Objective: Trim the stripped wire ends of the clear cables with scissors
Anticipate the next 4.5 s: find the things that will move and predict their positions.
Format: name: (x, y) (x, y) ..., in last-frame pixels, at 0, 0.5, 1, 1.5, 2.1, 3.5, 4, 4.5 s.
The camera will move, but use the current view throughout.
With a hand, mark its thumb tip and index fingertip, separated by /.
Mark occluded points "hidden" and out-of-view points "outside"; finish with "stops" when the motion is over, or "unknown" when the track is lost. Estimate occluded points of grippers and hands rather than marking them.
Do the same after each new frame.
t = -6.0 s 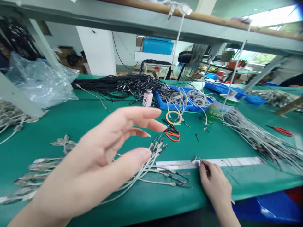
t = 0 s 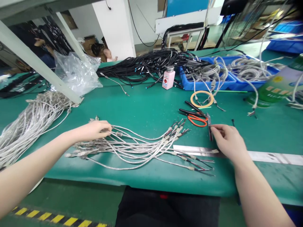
bundle of clear cables: (133, 148) (133, 150) (133, 150) (124, 151) (121, 148) (122, 143) (124, 144) (127, 136)
left hand: (111, 133)/(109, 135) (93, 128)/(94, 133) (137, 154)/(135, 131) (162, 152)/(159, 148) (157, 126)/(158, 130) (153, 125)/(154, 127) (155, 127)/(155, 129) (155, 128)/(155, 127)
right hand: (212, 129)/(211, 129) (212, 129)/(210, 129) (210, 127)/(211, 126) (212, 125)/(213, 125) (239, 119)/(231, 117) unknown

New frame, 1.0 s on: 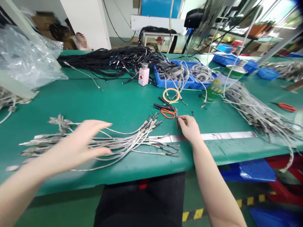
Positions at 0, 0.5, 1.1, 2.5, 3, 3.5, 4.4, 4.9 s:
bundle of clear cables: (111, 148) (98, 149) (92, 145) (93, 140) (96, 141) (100, 132) (92, 134) (95, 136)
left hand: (111, 149)/(110, 126) (138, 144)/(136, 141) (132, 119)/(133, 123) (128, 118)/(130, 120) (130, 120)/(131, 122) (130, 120)/(130, 120) (123, 115)/(125, 120) (128, 122)/(126, 126)
right hand: (177, 118)/(178, 117) (179, 116)/(180, 116) (194, 108)/(189, 107) unknown

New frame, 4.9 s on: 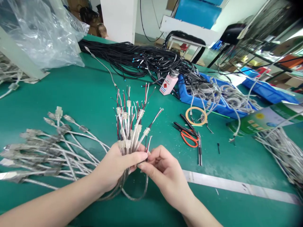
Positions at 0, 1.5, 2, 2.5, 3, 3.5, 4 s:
orange-handled scissors: (188, 137) (188, 137) (188, 137) (188, 137) (185, 134) (189, 142) (196, 143)
left hand: (149, 153)/(144, 156) (142, 147)/(139, 153) (142, 146)/(140, 154) (143, 144)/(140, 151) (143, 145)/(139, 153) (143, 145)/(139, 152) (144, 147)/(140, 154)
right hand: (140, 163)/(149, 165) (128, 175)/(142, 174) (125, 179)/(140, 173) (184, 135)/(181, 136) (183, 135)/(186, 131) (193, 143)/(188, 141) (186, 148)/(186, 146)

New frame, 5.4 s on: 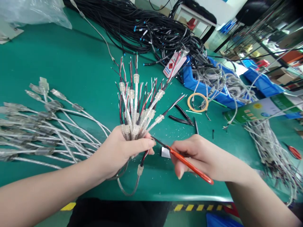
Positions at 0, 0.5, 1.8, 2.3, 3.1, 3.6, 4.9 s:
bundle of clear cables: (99, 148) (97, 148) (103, 149) (104, 145) (101, 146) (100, 144) (110, 150)
orange-handled scissors: (182, 159) (174, 145) (170, 153) (174, 158) (254, 130) (185, 136) (188, 136)
left hand: (155, 142)/(150, 146) (154, 134)/(150, 143) (156, 137)/(155, 141) (151, 124)/(152, 134) (157, 137)/(154, 140) (149, 123)/(143, 128) (159, 139)/(157, 141)
right hand: (169, 163)/(177, 172) (158, 155)/(165, 152) (153, 152)/(154, 149) (156, 158)/(156, 154) (227, 117)/(224, 117) (166, 129)/(165, 133) (168, 151)/(175, 162)

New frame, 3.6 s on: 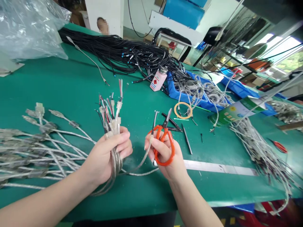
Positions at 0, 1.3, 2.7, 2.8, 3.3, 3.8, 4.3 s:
bundle of clear cables: (90, 158) (100, 162) (103, 163) (103, 163) (101, 162) stops
orange-handled scissors: (163, 142) (174, 142) stops
left hand: (133, 134)/(129, 139) (144, 148)/(144, 150) (149, 152)/(148, 163) (148, 152)/(148, 157) (149, 155)/(147, 151) (141, 146)/(139, 143) (146, 155)/(141, 155)
right hand: (150, 138)/(150, 142) (160, 159)/(167, 169) (157, 143)/(151, 148) (161, 141)/(156, 146) (168, 142)/(171, 136) (149, 163)/(149, 166) (142, 171)/(143, 169)

